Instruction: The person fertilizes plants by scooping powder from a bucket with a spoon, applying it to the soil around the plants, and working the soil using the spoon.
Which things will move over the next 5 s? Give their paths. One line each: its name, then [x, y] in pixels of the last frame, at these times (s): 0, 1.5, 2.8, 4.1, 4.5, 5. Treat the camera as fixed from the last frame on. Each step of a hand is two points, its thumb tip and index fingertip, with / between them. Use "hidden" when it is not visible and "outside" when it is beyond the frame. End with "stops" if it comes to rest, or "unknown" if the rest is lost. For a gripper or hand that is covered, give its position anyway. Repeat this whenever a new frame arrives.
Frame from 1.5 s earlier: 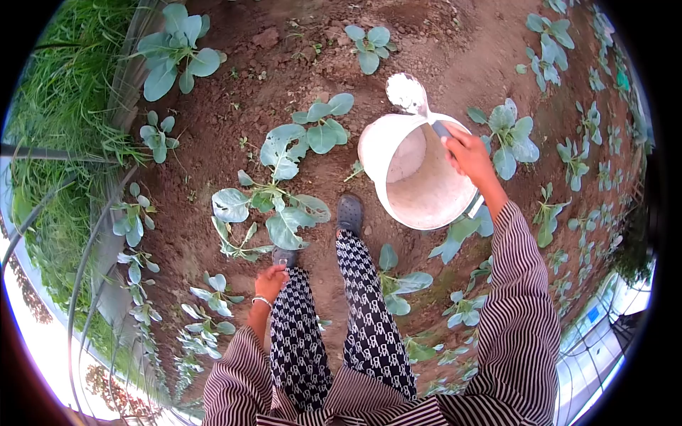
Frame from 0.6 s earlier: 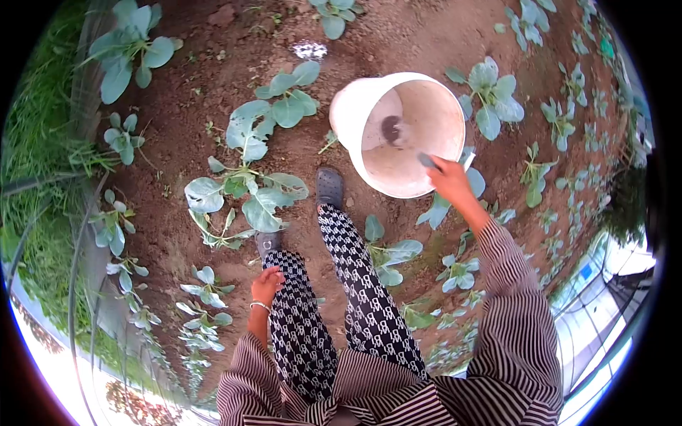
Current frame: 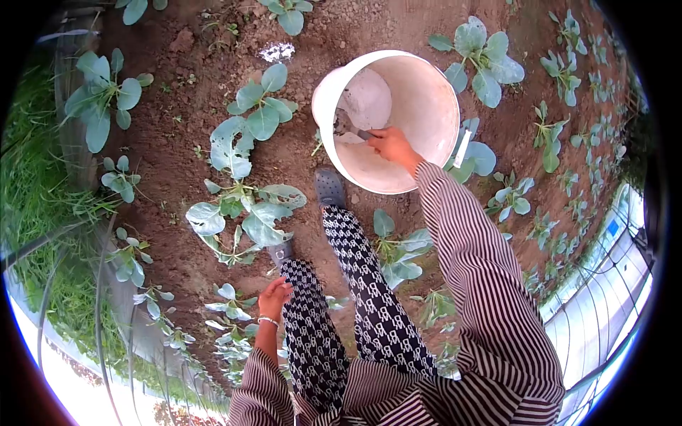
metal spoon with grey handle: [354, 129] [260, 266] [272, 238] [377, 135] [352, 110] [347, 100]
left hand: [282, 286]/[283, 279] [288, 338]/[272, 327] [281, 340]/[276, 335] [276, 291]/[273, 280] [270, 267]/[269, 255] [277, 263]/[276, 253]
right hand: [370, 144]/[368, 136] [278, 284]/[278, 270] [277, 247]/[278, 251] [386, 147]/[391, 150] [360, 124]/[359, 123] [355, 116]/[356, 116]

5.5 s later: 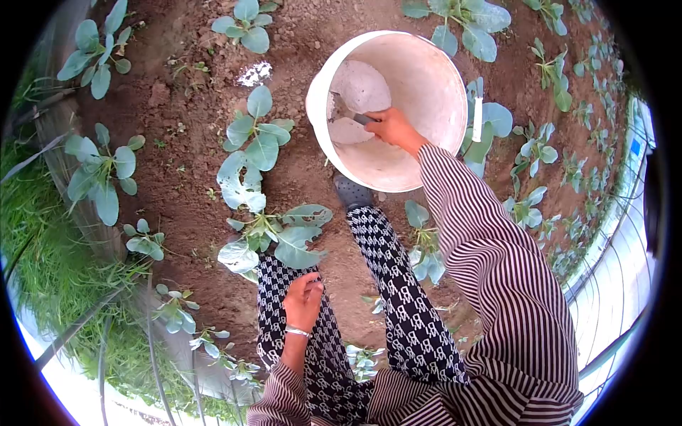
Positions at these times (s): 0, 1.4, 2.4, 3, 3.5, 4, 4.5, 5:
metal spoon with grey handle: [351, 114] [201, 306] [158, 293] [156, 305] [164, 315] [183, 300] [202, 316] [186, 297]
left hand: [318, 286]/[315, 277] [228, 344]/[231, 340] [235, 293]/[233, 287] [240, 285]/[243, 276] [240, 286]/[243, 277] [240, 285]/[243, 277] [243, 286]/[243, 277] [247, 274]/[248, 267]
right hand: [366, 128]/[366, 119] [220, 311]/[209, 299] [168, 292]/[160, 283] [167, 305]/[159, 297] [175, 307]/[165, 313] [189, 290]/[181, 298] [203, 305]/[197, 312] [195, 292]/[184, 291]

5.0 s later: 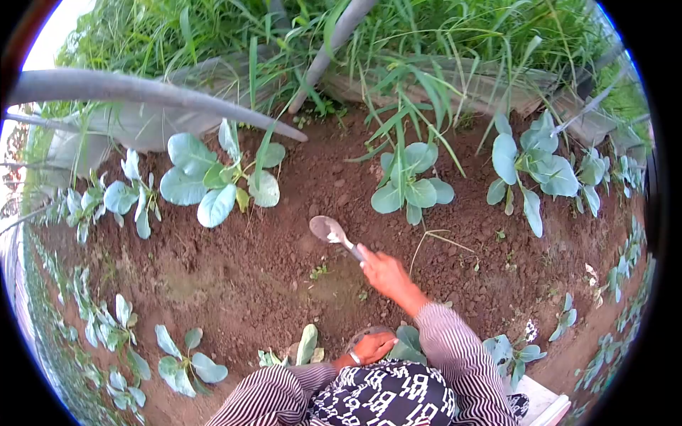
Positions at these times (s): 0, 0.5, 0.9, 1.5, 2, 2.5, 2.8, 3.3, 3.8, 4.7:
metal spoon with grey handle: [341, 239] [437, 297] hidden [520, 387] [539, 401] [555, 420] [575, 375] [483, 244] [450, 182] [477, 220]
left hand: [391, 342]/[393, 340] [369, 346]/[369, 344] [402, 305]/[403, 304] [524, 329]/[525, 325] [515, 364]/[518, 361] [506, 346]/[508, 344] [447, 320]/[447, 315] [399, 328]/[397, 325] [397, 327]/[392, 326] [402, 332]/[397, 330]
right hand: [364, 266]/[363, 245] [442, 329]/[450, 310] unknown

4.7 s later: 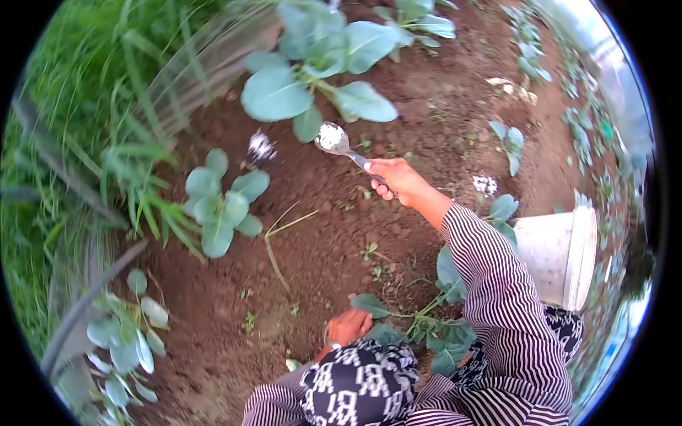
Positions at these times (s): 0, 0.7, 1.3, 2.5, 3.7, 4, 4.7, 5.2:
metal spoon with grey handle: [350, 152] [409, 58] [606, 259] [605, 261] [415, 122] [346, 197] [366, 191] [294, 141]
right hand: [368, 166]/[364, 167] [415, 90]/[417, 70] [610, 273]/[607, 280] [608, 278]/[605, 284] [434, 150]/[427, 125] [382, 207]/[367, 192] [403, 195]/[385, 184] [332, 155]/[318, 141]

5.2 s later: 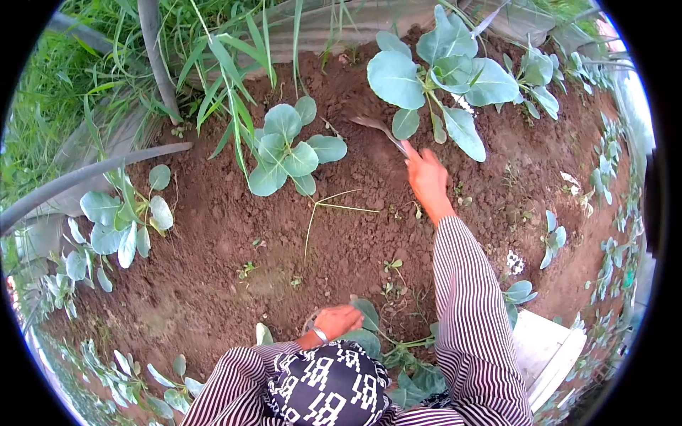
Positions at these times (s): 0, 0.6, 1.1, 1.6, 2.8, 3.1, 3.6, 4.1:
metal spoon with grey handle: [386, 131] [378, 146] [495, 202] [493, 130] [478, 111] [498, 115] [495, 115] [492, 115]
right hand: [412, 162]/[407, 143] [385, 173]/[386, 163] [479, 213]/[480, 212] [491, 142]/[477, 148] [473, 120]/[481, 114] [495, 133]/[501, 123] [454, 172]/[458, 160] [485, 139]/[490, 130]

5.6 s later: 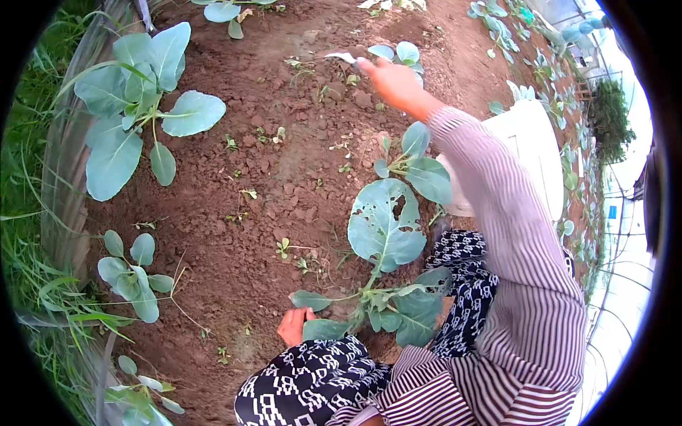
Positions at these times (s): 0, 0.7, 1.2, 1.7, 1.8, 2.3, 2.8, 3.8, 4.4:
metal spoon with grey handle: [350, 59] [350, 78] [410, 100] [435, 109] [456, 91] [443, 103] [435, 90] [595, 75] [615, 190]
white plastic bucket: [522, 154] [522, 154] [522, 154] [522, 154] [522, 154] [522, 154] [522, 154] [522, 154] [567, 144]
left hand: [310, 311]/[307, 311] [309, 312]/[306, 312] [309, 313]/[305, 313] [310, 314]/[308, 314] [310, 313]/[307, 313] [310, 314]/[308, 314] [306, 309]/[303, 311] [494, 320]/[488, 313] [577, 168]/[570, 170]
right hand: [376, 76]/[366, 63] [379, 87]/[367, 75] [434, 113]/[430, 118] [451, 117]/[448, 128] [461, 97]/[455, 104] [446, 122]/[452, 124] [450, 116]/[450, 111] [607, 99]/[603, 104] [622, 206]/[620, 209]

